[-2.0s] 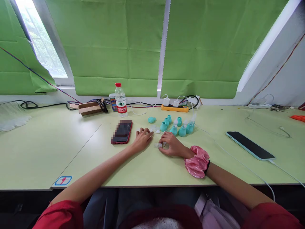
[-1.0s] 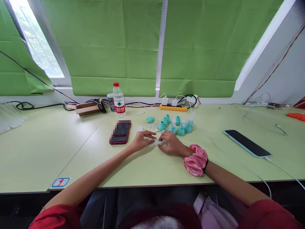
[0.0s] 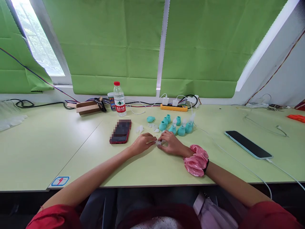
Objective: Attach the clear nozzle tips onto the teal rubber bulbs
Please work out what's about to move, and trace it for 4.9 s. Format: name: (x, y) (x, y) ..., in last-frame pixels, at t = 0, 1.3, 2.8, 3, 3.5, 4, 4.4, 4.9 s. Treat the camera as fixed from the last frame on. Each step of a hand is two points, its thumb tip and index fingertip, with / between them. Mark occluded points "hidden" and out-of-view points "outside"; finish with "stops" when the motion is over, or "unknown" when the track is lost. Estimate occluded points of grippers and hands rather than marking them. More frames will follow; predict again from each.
teal rubber bulb: (162, 127) (162, 127) (161, 126) (163, 133) (164, 138) (164, 143) (165, 144) (170, 133)
clear plastic connector: (159, 143) (156, 142) (154, 135) (153, 135) (153, 136) (156, 143) (160, 144) (165, 130)
left hand: (156, 142)/(159, 141) (158, 147)/(157, 142) (154, 139)/(154, 133) (155, 139)/(155, 134) (155, 141)/(156, 137) (158, 147)/(160, 142) (158, 148)/(161, 144) (152, 137)/(155, 129)
right hand: (159, 146)/(159, 143) (159, 144)/(156, 141) (160, 130)/(158, 126) (161, 135)/(159, 128) (163, 141)/(158, 136) (162, 143)/(160, 142) (164, 148)/(165, 148) (163, 134)/(166, 136)

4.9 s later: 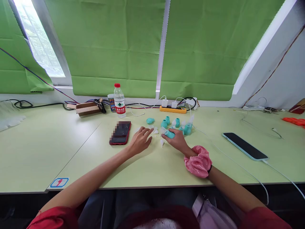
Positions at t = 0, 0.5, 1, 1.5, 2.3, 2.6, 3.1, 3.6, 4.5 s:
teal rubber bulb: (170, 135) (166, 139) (164, 141) (163, 141) (162, 148) (162, 148) (163, 148) (164, 148) (141, 122)
clear plastic connector: (164, 131) (161, 136) (158, 139) (157, 138) (155, 139) (155, 139) (155, 139) (157, 139) (141, 117)
clear nozzle tip: (143, 131) (146, 132) (149, 132) (152, 134) (152, 134) (152, 134) (153, 134) (154, 133) hidden
left hand: (152, 138)/(155, 130) (147, 141)/(151, 138) (151, 134)/(152, 130) (151, 133)/(151, 132) (151, 132)/(152, 131) (151, 132)/(150, 132) (152, 132)/(153, 132) (154, 132)/(158, 131) (142, 114)/(140, 108)
right hand: (163, 135)/(166, 137) (160, 140)/(162, 140) (158, 143)/(162, 145) (157, 143)/(160, 146) (155, 138)/(155, 147) (155, 138)/(155, 146) (156, 139)/(156, 147) (159, 138)/(156, 144) (159, 144)/(159, 139)

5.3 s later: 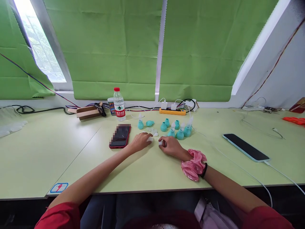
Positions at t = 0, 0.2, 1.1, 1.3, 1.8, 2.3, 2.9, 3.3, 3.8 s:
left hand: (150, 141)/(153, 136) (153, 143)/(156, 136) (147, 137)/(150, 134) (147, 138)/(151, 134) (147, 141)/(150, 137) (146, 140)/(148, 141) (153, 145)/(154, 141) (153, 146)/(154, 142) (153, 145)/(154, 144)
right hand: (161, 146)/(159, 142) (163, 144)/(159, 141) (161, 142)/(163, 142) (160, 143)/(160, 138) (159, 145)/(158, 140) (159, 146)/(157, 142) (157, 149)/(155, 145) (157, 147)/(154, 143) (157, 149)/(154, 146)

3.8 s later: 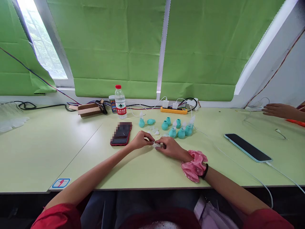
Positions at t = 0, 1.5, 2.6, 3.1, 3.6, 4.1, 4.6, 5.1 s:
teal rubber bulb: (151, 122) (151, 122) (151, 122) (151, 122) (153, 121) (156, 121) (150, 141) (149, 143)
clear plastic connector: (157, 145) (158, 143) (156, 143) (157, 142) (160, 141) (161, 137) (158, 139) (157, 143)
left hand: (154, 144)/(155, 142) (154, 144)/(157, 141) (155, 139)/(156, 142) (157, 141)/(159, 145) (156, 122)/(157, 121) (155, 125)/(160, 119) (151, 145)/(154, 138) (155, 149)/(154, 144)
right hand: (158, 147)/(155, 144) (157, 146)/(156, 143) (157, 145)/(156, 141) (157, 145)/(155, 139) (158, 143)/(158, 140) (160, 139)/(160, 133) (159, 142)/(159, 136) (158, 145)/(156, 141)

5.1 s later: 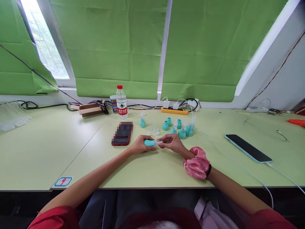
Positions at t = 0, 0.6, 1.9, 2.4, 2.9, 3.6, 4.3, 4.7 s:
teal rubber bulb: (150, 143) (152, 145) (146, 139) (145, 145) (145, 147) (150, 145) (149, 139) (145, 138)
clear plastic connector: (158, 143) (159, 143) (152, 136) (153, 138) (155, 141) (157, 144) (154, 135) (145, 130)
clear nozzle tip: (158, 133) (158, 133) (156, 132) (159, 133) (159, 140) (160, 143) (157, 132) (144, 126)
left hand: (156, 149)/(155, 144) (156, 147)/(157, 142) (151, 140)/(151, 140) (155, 140)/(154, 143) (156, 143)/(155, 145) (159, 147)/(160, 145) (155, 139)/(155, 135) (147, 130)/(147, 127)
right hand: (159, 145)/(157, 140) (161, 145)/(158, 141) (159, 136)/(156, 134) (159, 136)/(157, 132) (162, 141)/(159, 139) (163, 143)/(159, 142) (161, 138)/(159, 139) (161, 139)/(160, 141)

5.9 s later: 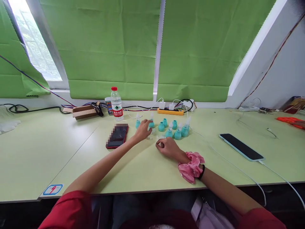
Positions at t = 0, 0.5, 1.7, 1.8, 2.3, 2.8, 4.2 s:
left hand: (150, 128)/(152, 123) (146, 138)/(150, 135) (149, 136)/(153, 133) (149, 138)/(154, 136) (151, 140)/(153, 140) (151, 140)/(152, 139) (154, 141)/(155, 143)
right hand: (158, 145)/(156, 144) (158, 144)/(158, 141) (156, 142)/(156, 136) (156, 143)/(156, 136) (159, 140)/(156, 138) (163, 143)/(160, 139) (158, 147)/(155, 142)

